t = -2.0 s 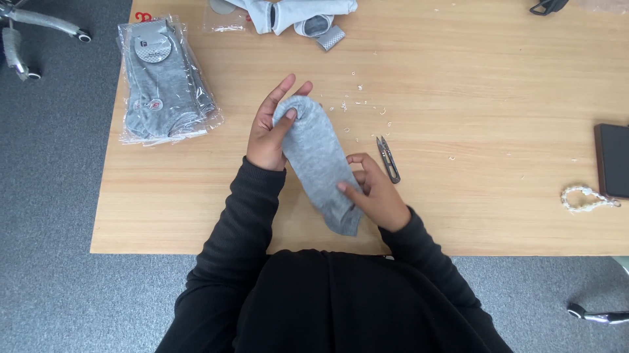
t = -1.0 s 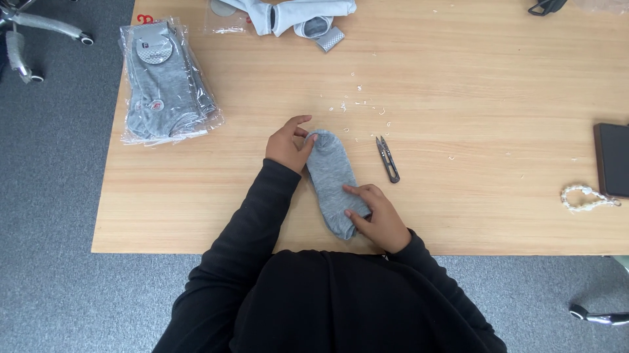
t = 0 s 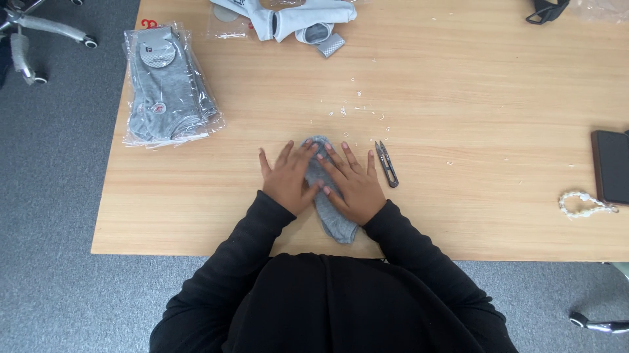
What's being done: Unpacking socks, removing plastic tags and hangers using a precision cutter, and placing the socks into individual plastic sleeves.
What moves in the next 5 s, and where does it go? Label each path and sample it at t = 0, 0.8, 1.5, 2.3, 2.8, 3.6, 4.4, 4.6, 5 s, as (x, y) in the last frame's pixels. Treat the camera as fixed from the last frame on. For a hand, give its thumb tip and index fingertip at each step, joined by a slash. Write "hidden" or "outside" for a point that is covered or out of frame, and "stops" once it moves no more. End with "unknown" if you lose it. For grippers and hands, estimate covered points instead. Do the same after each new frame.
gray ankle socks: (327, 189) (329, 181) (333, 177) (312, 169) stops
left hand: (317, 177)/(315, 147) (309, 140)/(307, 138) (325, 146)/(312, 126) (303, 123)/(303, 124) (301, 124)/(295, 124) (301, 121)/(298, 117) (302, 118)/(299, 118) (301, 118)/(299, 117) (254, 122)/(258, 79)
right hand: (322, 188)/(317, 158) (328, 140)/(333, 137) (330, 136)/(335, 127) (322, 115)/(324, 119) (268, 92)/(260, 75) (278, 16)/outside (292, 21)/(276, 2) (286, 10)/outside (304, 102)/(293, 92)

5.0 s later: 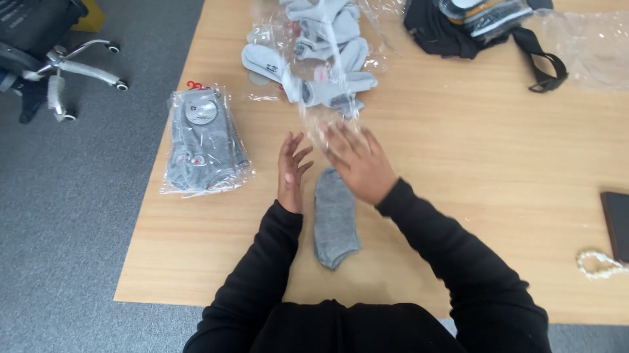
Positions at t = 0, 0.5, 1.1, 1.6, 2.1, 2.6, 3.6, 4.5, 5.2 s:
clear plastic sleeve: (314, 83) (338, 165) (356, 183) (349, 188) (345, 193) (308, 187) (271, 243) (275, 239) (275, 239)
small round sticker: (320, 75) (344, 180) (356, 194) (356, 197) (354, 197) (401, 177) (333, 227) (323, 240) (320, 242)
left hand: (288, 179)/(289, 136) (336, 187)/(335, 168) (353, 200)/(351, 184) (348, 197)/(348, 186) (343, 201)/(345, 190) (300, 200)/(297, 190) (275, 242)/(262, 220) (322, 254)/(314, 235) (320, 256)/(319, 245)
right hand: (331, 159)/(322, 150) (355, 200)/(357, 190) (357, 198)/(360, 192) (359, 197)/(359, 195) (359, 199)/(357, 197) (402, 184)/(401, 182) (335, 227)/(332, 221) (325, 239)/(325, 237) (327, 247)/(326, 241)

